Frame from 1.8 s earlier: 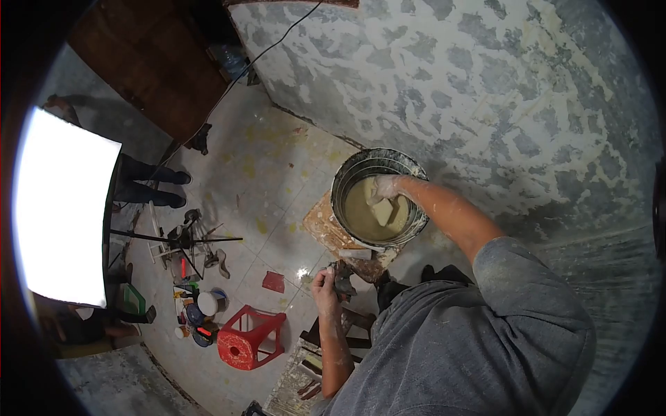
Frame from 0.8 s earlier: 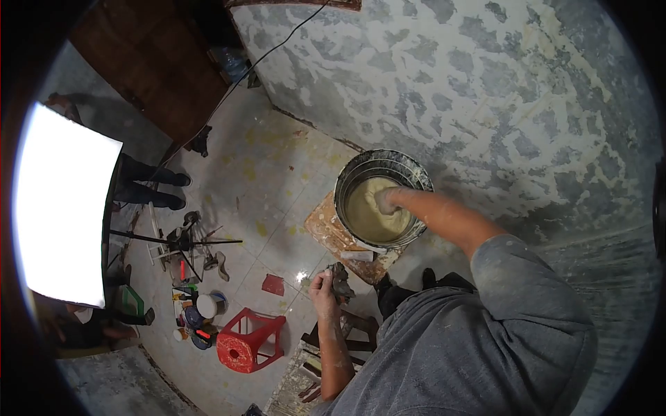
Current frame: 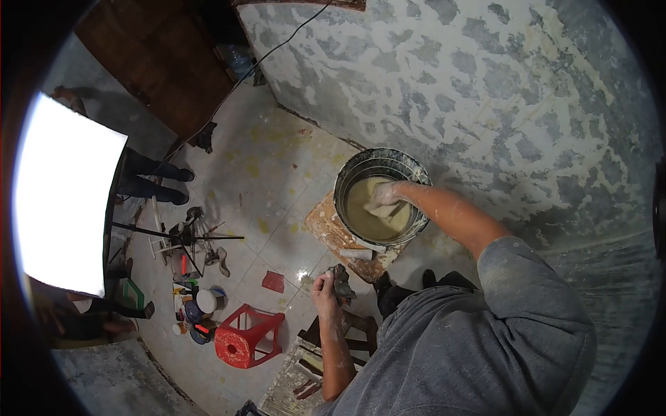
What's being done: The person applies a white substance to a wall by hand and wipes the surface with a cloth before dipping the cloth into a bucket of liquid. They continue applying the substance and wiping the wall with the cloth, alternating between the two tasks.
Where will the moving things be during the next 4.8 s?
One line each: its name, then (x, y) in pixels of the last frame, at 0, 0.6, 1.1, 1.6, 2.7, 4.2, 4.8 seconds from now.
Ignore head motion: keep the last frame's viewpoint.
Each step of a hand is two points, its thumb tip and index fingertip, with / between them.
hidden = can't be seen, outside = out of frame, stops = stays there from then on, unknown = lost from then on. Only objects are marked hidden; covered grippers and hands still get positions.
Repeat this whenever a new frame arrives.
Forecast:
plaster-coated piece of sandpaper: (379, 208) (385, 211) (374, 195) (369, 207) (370, 205) (372, 187) (389, 178)
tattered grey and orange rag: (340, 284) (345, 288) (339, 291) (338, 288) (355, 281) (381, 241) (374, 238)
left hand: (328, 273)/(333, 277) (329, 277)/(334, 280) (325, 281)/(330, 284) (325, 277)/(331, 280) (365, 242)/(344, 212) (372, 192)/(375, 195) (351, 197)/(367, 203)
right hand: (371, 214)/(372, 206) (381, 214)/(386, 209) (377, 210)/(376, 205) (375, 214)/(376, 210) (371, 194)/(369, 197) (388, 181)/(365, 187) (400, 179)/(384, 177)

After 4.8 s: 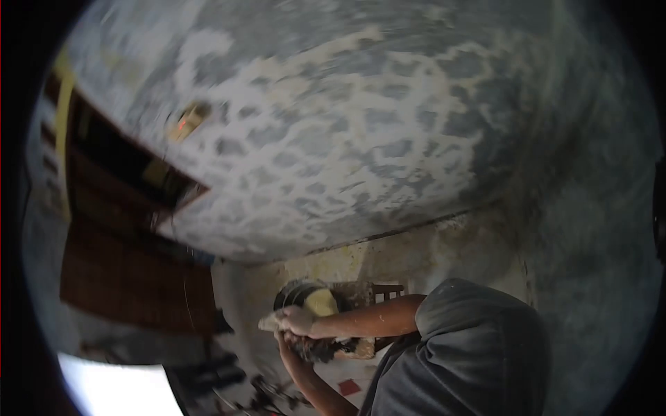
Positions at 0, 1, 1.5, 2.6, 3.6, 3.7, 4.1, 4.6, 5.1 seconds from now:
plaster-coated piece of sandpaper: (272, 323) (508, 80) (476, 84) (430, 65) (478, 86) (431, 97) (441, 91) (484, 101) (467, 107)
tattered grey and orange rag: (314, 347) (333, 173) (300, 133) (318, 101) (340, 107) (340, 110) stops
left hand: (278, 338)/(291, 333) (292, 177)/(295, 170) (282, 124)/(281, 113) (298, 83)/(283, 81) (315, 77)/(289, 73) (311, 77)/(287, 76) (314, 76)/(290, 73) stops
right hand: (274, 321)/(272, 323) (505, 96)/(509, 81) (474, 100)/(477, 85) (413, 78)/(440, 61) (458, 81)/(484, 88) (426, 111)/(448, 91) (414, 99)/(443, 87) (464, 90)/(490, 104) (450, 98)/(471, 112)

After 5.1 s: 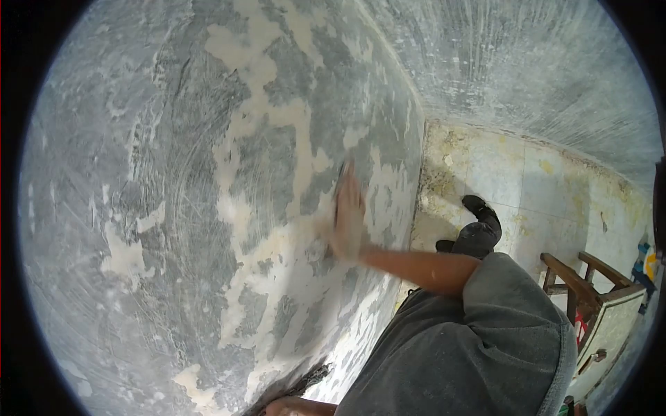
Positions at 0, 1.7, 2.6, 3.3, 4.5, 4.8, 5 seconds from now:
plaster-coated piece of sandpaper: (341, 182) (318, 232) (333, 184) (333, 181) (342, 176) (424, 167) (474, 158)
tattered grey and orange rag: (295, 385) (305, 384) (287, 396) (287, 393) (300, 407) (422, 363) (473, 336)
left hand: outside outside outside outside outside (396, 394)/(381, 389) (441, 360)/(433, 355)
right hand: (316, 217)/(350, 174) (296, 252)/(332, 203) (303, 246)/(336, 191) (299, 246)/(332, 193) (340, 186)/(344, 175) (418, 165)/(421, 160) (474, 164)/(477, 157)

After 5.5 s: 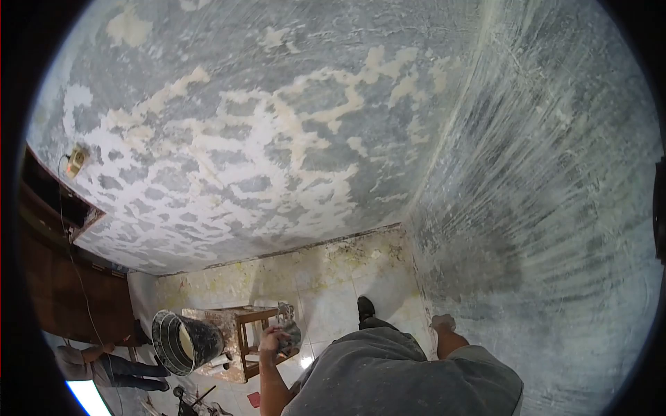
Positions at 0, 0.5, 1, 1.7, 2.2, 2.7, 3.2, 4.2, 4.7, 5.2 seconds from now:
plaster-coated piece of sandpaper: (434, 326) (381, 319) (387, 336) (332, 311) (221, 302) hidden hidden hidden hidden (183, 319)
tattered grey and orange rag: (287, 334) (283, 411) (285, 411) (271, 408) (230, 395) (231, 384) (223, 389) hidden hidden outside
black plaster-stained bucket: (185, 342) (185, 342) (185, 342) (185, 342) (185, 342) (185, 342) (190, 345) (187, 386) (182, 391) (154, 378)
plaster-spattered wooden stool: (235, 342) (235, 342) (235, 342) (235, 342) (235, 342) (212, 363) (203, 364) (197, 354) (194, 362) (174, 356)
left hand: (280, 334)/(283, 328) (276, 408)/(273, 399) (275, 407)/(277, 405) (262, 411)/(262, 406) (204, 386)/(220, 386) (208, 370)/(223, 366) (207, 373)/(217, 374) (213, 415)/(219, 411) outside/(216, 414) outside
right hand: (432, 321)/(438, 320) (376, 320)/(381, 315) (382, 332)/(388, 330) (321, 313)/(328, 310) (208, 301)/(220, 304) (198, 310)/(208, 309) (218, 306)/(226, 305) (197, 361)/(198, 358) (176, 366)/(192, 358) (179, 318)/(181, 316)

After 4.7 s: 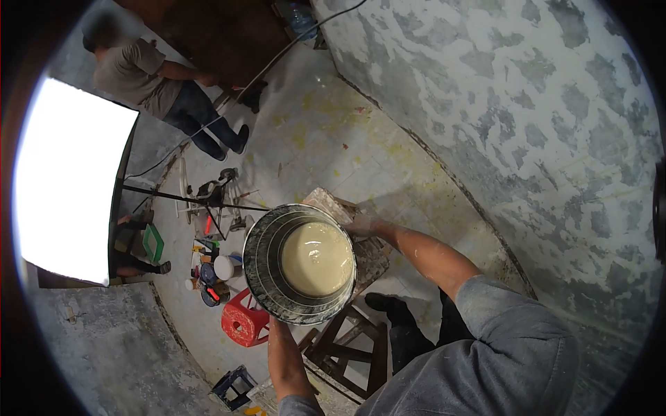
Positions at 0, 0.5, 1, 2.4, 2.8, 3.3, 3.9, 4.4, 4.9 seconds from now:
plaster-coated piece of sandpaper: hidden (448, 221) (567, 203) (626, 261) (628, 250) (625, 240) (632, 265) (625, 280) (628, 289)
tattered grey and orange rag: hidden (315, 336) (512, 257) (612, 266) (606, 286) (606, 273) (625, 279) (609, 290) (617, 288)
black plaster-stained bucket: (301, 263) (320, 259) stops
plaster-spattered wooden stool: (354, 239) (387, 247) stops
left hand: (274, 291)/(281, 286) (285, 320)/(289, 322) (521, 232)/(513, 215) (626, 263)/(629, 259) (629, 251)/(627, 250) (628, 240)/(625, 237) (636, 263)/(632, 265) (620, 283)/(619, 281) (627, 287)/(626, 285)
right hand: (334, 230)/(351, 229) (447, 215)/(445, 212) (572, 192)/(566, 195) (626, 276)/(620, 272) unknown

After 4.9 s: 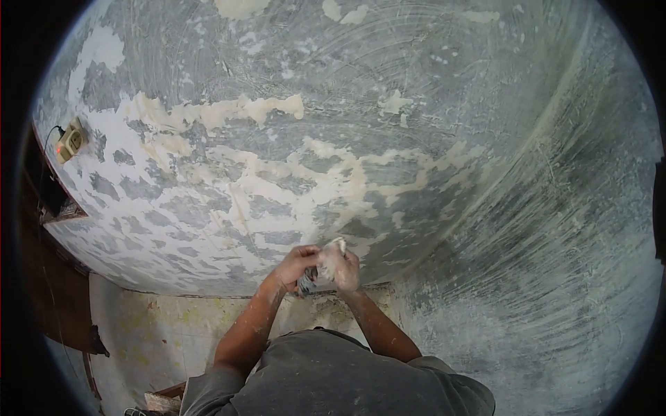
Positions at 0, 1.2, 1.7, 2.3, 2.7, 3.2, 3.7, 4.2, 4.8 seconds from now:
plaster-coated piece of sandpaper: (333, 253) (358, 260) (382, 262) (382, 286) (392, 311) (397, 303) (395, 310) (409, 329) (418, 349)
tattered grey and orange rag: (306, 280) (337, 289) (322, 266) (317, 236) (296, 234) (289, 89) (341, 214) (428, 28) (375, 138)
left hand: (324, 257)/(324, 257) (348, 255)/(347, 255) (320, 234)/(325, 227) (316, 229)/(323, 228) (289, 228)/(285, 218) (310, 114)/(319, 90) (347, 222)/(355, 214) (453, 68)/(475, 47) (375, 150)/(392, 147)
right hand: (337, 245)/(326, 253) (363, 268)/(356, 257) (391, 265)/(383, 258) (392, 286)/(387, 282) (397, 309)/(392, 307) (400, 304)/(394, 300) (399, 312)/(393, 309) (412, 330)/(407, 325) (422, 350)/(417, 347)

